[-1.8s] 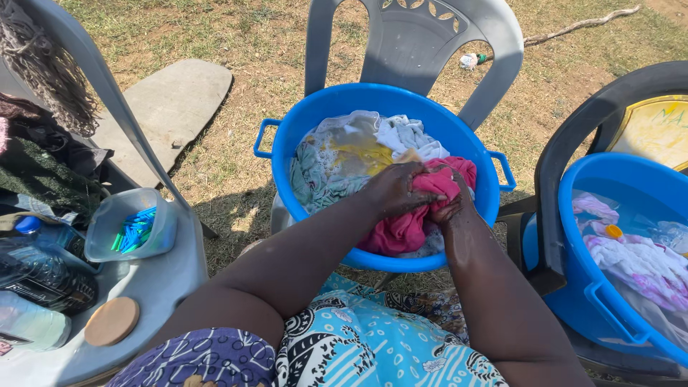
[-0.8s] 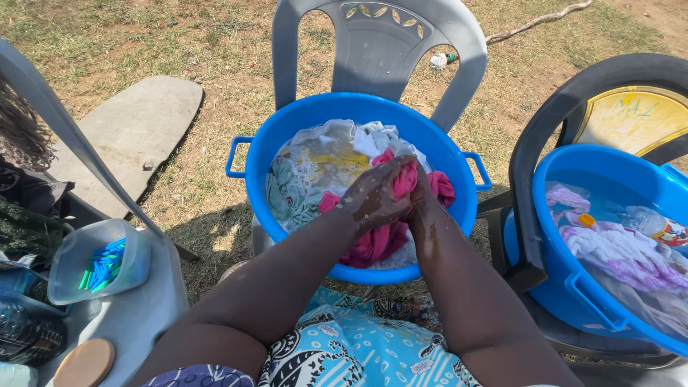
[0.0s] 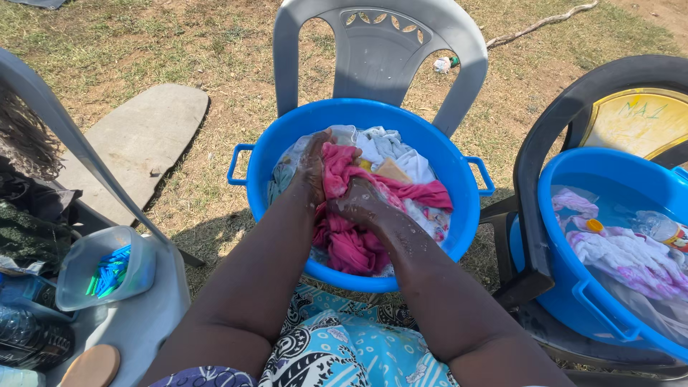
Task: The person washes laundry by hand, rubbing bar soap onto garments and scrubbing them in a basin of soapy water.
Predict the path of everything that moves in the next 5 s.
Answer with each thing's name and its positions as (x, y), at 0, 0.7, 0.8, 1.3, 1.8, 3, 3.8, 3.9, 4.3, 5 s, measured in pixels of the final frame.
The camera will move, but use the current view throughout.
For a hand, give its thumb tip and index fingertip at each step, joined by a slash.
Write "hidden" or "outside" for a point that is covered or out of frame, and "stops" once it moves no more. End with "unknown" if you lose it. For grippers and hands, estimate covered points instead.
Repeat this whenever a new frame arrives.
pink garment: (355, 210) (377, 214) (366, 218) (365, 209) (376, 201) (359, 210) (367, 230) (357, 215) (363, 225) (365, 222)
left hand: (333, 137)/(337, 133) (388, 183)/(382, 167) (374, 164)/(375, 162) (367, 161)/(367, 131) (413, 148)/(406, 117) (320, 120)/(330, 112) (409, 158)/(401, 166) (422, 181)/(416, 183) (388, 143)/(380, 156) (382, 144)/(363, 151)
right hand: (328, 199)/(331, 172) (390, 170)/(385, 158) (375, 182)/(372, 168) (397, 165)/(374, 168) (415, 139)/(382, 139) (435, 156)/(435, 155) (408, 147)/(383, 142) (415, 147)/(390, 142) (426, 139)/(389, 138) (447, 142)/(409, 143)

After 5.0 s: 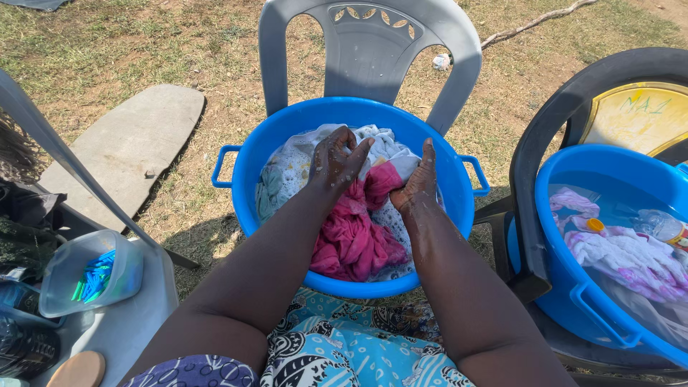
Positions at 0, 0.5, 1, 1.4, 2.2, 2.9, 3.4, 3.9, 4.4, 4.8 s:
pink garment: (355, 226) (354, 223) (354, 230) (355, 224) (354, 234) (352, 231) (362, 219) (360, 219) (339, 202) (346, 198)
left hand: (369, 146)/(350, 153) (362, 154)/(361, 147) (379, 145)/(373, 153) (363, 139)/(358, 153) (384, 145)/(377, 128) (386, 176)/(376, 179) (346, 199)/(325, 183) (345, 203)/(339, 178) (329, 146)/(336, 134) (340, 141)/(342, 115)
right hand: (436, 142)/(399, 143) (417, 142)/(407, 137) (393, 150)/(372, 149) (415, 144)/(386, 141) (430, 143)/(384, 152) (374, 179)/(373, 158) (436, 170)/(436, 164) (388, 189)/(386, 182) (349, 236)/(359, 195) (365, 206)/(368, 205)

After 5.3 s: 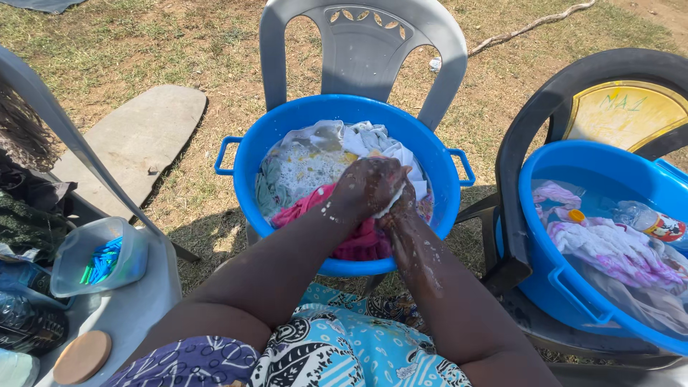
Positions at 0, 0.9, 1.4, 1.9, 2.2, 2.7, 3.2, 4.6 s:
pink garment: (349, 228) (358, 207) (358, 205) (364, 192) (361, 192) (365, 177) (354, 182) (359, 176)
left hand: (402, 171)/(396, 175) (340, 244)/(348, 189) (309, 156)/(306, 146) (313, 191)/(312, 178) (283, 120)/(283, 134) (329, 196)/(342, 172) (281, 140)/(280, 134) (404, 202)/(398, 201)
right hand: (383, 160)/(370, 161) (372, 239)/(372, 203) (421, 153)/(427, 149) (425, 179)/(429, 175) (407, 167)/(419, 168) (365, 233)/(361, 184) (374, 204)/(384, 184) (356, 178)/(358, 186)

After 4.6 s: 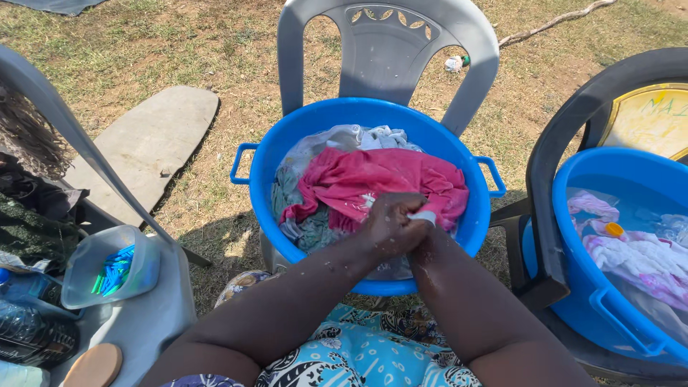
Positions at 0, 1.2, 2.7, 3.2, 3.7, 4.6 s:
pink garment: (378, 188) (407, 199) (409, 196) (423, 210) (419, 204) (436, 218)
left hand: (428, 220)/(421, 218) (349, 150)/(345, 145) (444, 256)/(463, 238) (401, 174)/(402, 174) (412, 179)/(395, 180) (408, 254)/(421, 246)
right hand: (375, 189)/(377, 197) (431, 170)/(428, 165) (390, 175)/(391, 162) (389, 168)/(389, 156) (399, 177)/(400, 165) (408, 189)/(407, 176)

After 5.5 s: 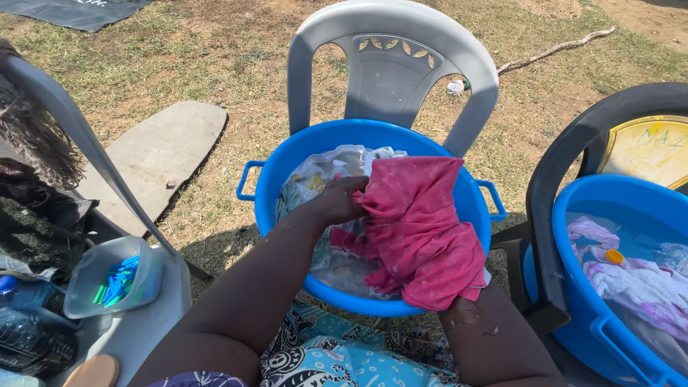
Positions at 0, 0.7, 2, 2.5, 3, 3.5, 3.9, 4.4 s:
pink garment: (419, 228) (404, 213) (412, 229) (413, 215) (382, 216) (375, 213) (357, 212) (383, 230)
left hand: (374, 212)/(371, 193) (317, 151)/(317, 148) (392, 193)/(390, 187) (435, 292)/(452, 253) (324, 156)/(331, 148) (334, 157)/(326, 139) (310, 142)/(285, 129) (377, 224)/(383, 193)
right hand: (411, 186)/(410, 176) (388, 161)/(386, 149) (374, 179)/(371, 165) (384, 179)/(381, 166) (352, 202)/(349, 187) (433, 69)/(442, 60) (372, 230)/(401, 180) (414, 222)/(418, 201)

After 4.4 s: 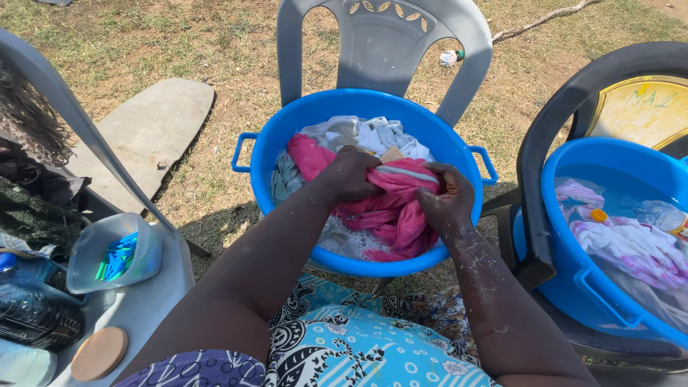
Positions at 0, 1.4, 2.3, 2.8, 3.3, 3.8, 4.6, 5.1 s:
pink garment: (385, 202) (385, 191) (406, 184) (408, 178) (375, 176) (383, 174) (388, 171) (385, 187)
left hand: (379, 197)/(384, 166) (315, 121)/(319, 126) (368, 165)/(374, 161) (417, 165)/(420, 166) (373, 136)/(376, 135) (378, 121)/(384, 116) (423, 136)/(437, 126) (396, 156)/(407, 157)
right hand: (416, 192)/(420, 171) (358, 241)/(378, 211) (379, 154)/(381, 159) (359, 192)/(381, 202) (393, 174)/(415, 134) (450, 144)/(457, 139) (415, 155)/(417, 139) (356, 206)/(349, 199)

